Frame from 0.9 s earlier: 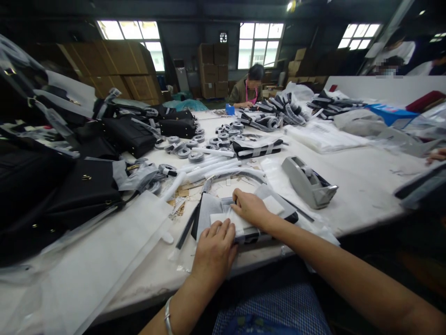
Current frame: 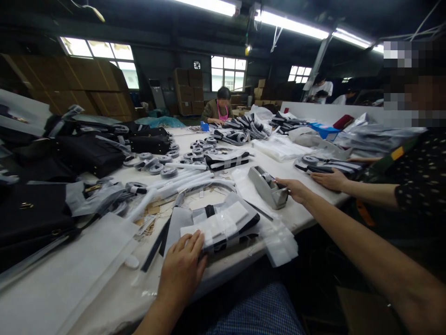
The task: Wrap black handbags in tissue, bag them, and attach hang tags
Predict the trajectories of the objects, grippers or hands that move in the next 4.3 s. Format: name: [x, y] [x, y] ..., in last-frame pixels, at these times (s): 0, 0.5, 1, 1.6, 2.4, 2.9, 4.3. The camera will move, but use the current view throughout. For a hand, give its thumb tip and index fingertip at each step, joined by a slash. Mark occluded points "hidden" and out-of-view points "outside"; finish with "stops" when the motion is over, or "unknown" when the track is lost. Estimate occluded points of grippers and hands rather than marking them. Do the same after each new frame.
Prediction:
left hand: [200, 252]/[205, 236] [199, 253]/[204, 236] [200, 253]/[203, 236] [201, 255]/[204, 236] [203, 249]/[203, 234] [200, 253]/[203, 235] [183, 209]/[182, 209]
right hand: [273, 179]/[273, 183] [299, 197]/[296, 199] [308, 207]/[306, 205] [217, 226]/[223, 227] [195, 222]/[202, 210] [192, 223]/[193, 211] [226, 201]/[230, 188]

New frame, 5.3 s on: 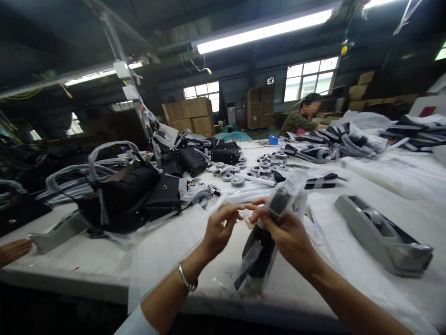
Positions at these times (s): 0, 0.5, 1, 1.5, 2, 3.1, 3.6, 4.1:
tissue-wrapped black handbag: [263, 244] [262, 227] [280, 231] [284, 242] [299, 250] [273, 225] [273, 228] [275, 234]
rolled wrapped shoulder strap: [213, 191] [215, 190] [234, 173] [266, 180] [283, 180] [267, 186] stops
cardboard strip: hidden hidden hidden [323, 202] [323, 202] [297, 193] [301, 194] [314, 189]
left hand: [238, 212]/[243, 205] [221, 190]/[220, 187] [238, 170]/[235, 177] [289, 177]/[281, 192] [289, 172]/[287, 187] [264, 175]/[264, 180] [266, 174]/[264, 182] [268, 175]/[264, 184]
right hand: [259, 210]/[250, 217] [267, 223]/[257, 208] [271, 199]/[265, 186] [277, 194]/[282, 174] [282, 199]/[287, 174] [297, 194]/[300, 195] [297, 190]/[296, 194] [316, 188]/[307, 190]

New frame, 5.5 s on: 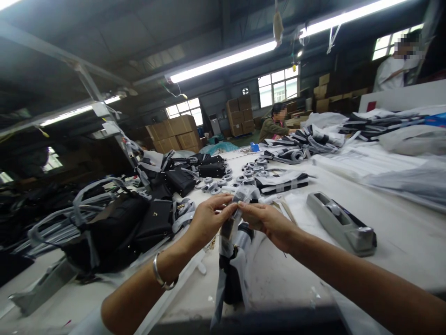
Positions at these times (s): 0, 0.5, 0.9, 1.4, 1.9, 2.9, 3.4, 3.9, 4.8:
tissue-wrapped black handbag: [234, 256] [232, 259] [231, 259] [231, 265] [232, 267] [240, 251] [244, 247] [243, 247] [232, 261]
cardboard strip: [236, 202] [226, 204] [234, 210] [231, 210] [230, 211] [234, 208] [232, 207] [232, 207] [234, 212]
left hand: [239, 205]/[240, 200] [234, 208]/[225, 193] [233, 209]/[231, 205] [236, 211]/[233, 211] [231, 213]/[234, 208] [237, 212]/[235, 209] [236, 212]/[232, 208] [235, 211]/[230, 207] [241, 216]/[239, 214]
right hand: [239, 203]/[237, 213] [237, 205]/[234, 213] [250, 205]/[241, 209] [237, 211]/[234, 208] [233, 211]/[238, 217] [258, 211]/[253, 210] [348, 216]/[352, 223] [371, 236]/[374, 241] [239, 215]/[245, 222]

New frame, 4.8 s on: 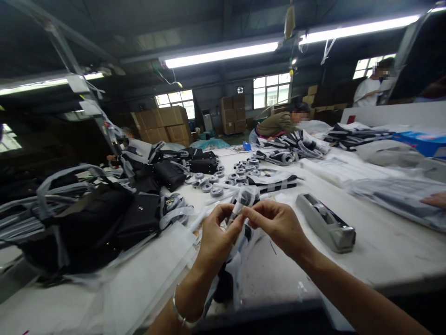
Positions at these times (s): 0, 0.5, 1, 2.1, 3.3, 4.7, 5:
tissue-wrapped black handbag: [231, 261] [229, 265] [235, 264] [233, 235] [229, 238] stops
rolled wrapped shoulder strap: [242, 202] [240, 206] [242, 202] [259, 212] hidden [210, 233] [210, 233]
cardboard strip: [238, 209] [237, 212] [239, 209] [274, 202] hidden hidden hidden
left hand: [244, 214]/[240, 212] [240, 217]/[239, 213] [239, 215]/[235, 210] [221, 231]/[224, 229] [222, 193]/[220, 192] [242, 189]/[242, 179] [239, 177]/[237, 172]
right hand: [242, 213]/[247, 220] [242, 212]/[250, 225] [251, 216]/[261, 188] [280, 199]/[275, 194] [269, 219]/[267, 209] [263, 212]/[255, 204] [260, 222]/[252, 215]

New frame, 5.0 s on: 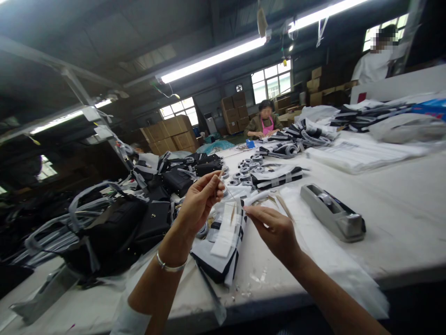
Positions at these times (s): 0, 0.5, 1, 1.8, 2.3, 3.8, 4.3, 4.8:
tissue-wrapped black handbag: [220, 242] [220, 242] [218, 241] [235, 239] [246, 241] [251, 238] stops
rolled wrapped shoulder strap: [203, 229] [200, 227] [199, 226] [213, 200] [237, 193] hidden hidden hidden
brown hang tag with string: [232, 214] [244, 234] [229, 252] [258, 254] [273, 263] hidden hidden [240, 243]
left hand: [220, 178]/[222, 173] [227, 194]/[230, 187] [189, 231]/[188, 231] [220, 228]/[223, 220] [239, 236]/[239, 239] [251, 238]/[249, 226] [245, 243]/[256, 231] [233, 240]/[225, 232]
right hand: [252, 217]/[244, 211] [238, 212]/[232, 210] [214, 232]/[215, 236] [237, 228]/[236, 233] [250, 231]/[247, 226] [249, 237]/[241, 231] [252, 237]/[241, 228] [258, 241]/[256, 246]

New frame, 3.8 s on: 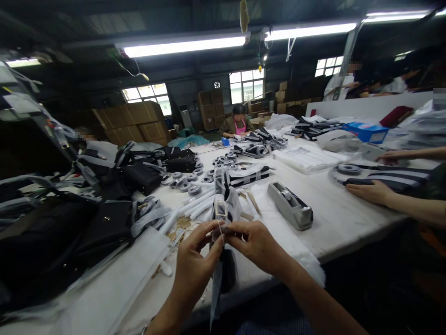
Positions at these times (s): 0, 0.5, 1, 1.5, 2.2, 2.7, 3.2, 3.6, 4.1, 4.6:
tissue-wrapped black handbag: [224, 237] [224, 234] [225, 237] [219, 238] [217, 242] [213, 241] [211, 235] [220, 209] [233, 183] [242, 167]
rolled wrapped shoulder strap: hidden hidden hidden hidden hidden hidden [195, 199] [184, 201] hidden hidden
brown hang tag with string: hidden hidden [212, 244] [234, 277] [208, 271] [217, 268] [201, 268] [202, 230] hidden hidden
left hand: [224, 237]/[223, 225] [218, 243]/[230, 230] [205, 242]/[197, 233] [242, 313]/[257, 304] [198, 270]/[195, 253] [204, 256]/[201, 235] [212, 262]/[206, 253] [212, 234]/[208, 218] [207, 228]/[211, 225] [165, 251]/[168, 243]
right hand: [223, 236]/[214, 231] [225, 237]/[215, 227] [231, 240]/[229, 245] [227, 227]/[219, 219] [217, 219]/[224, 202] [210, 217]/[211, 201] [231, 243]/[232, 240] [234, 204]/[226, 206] unknown

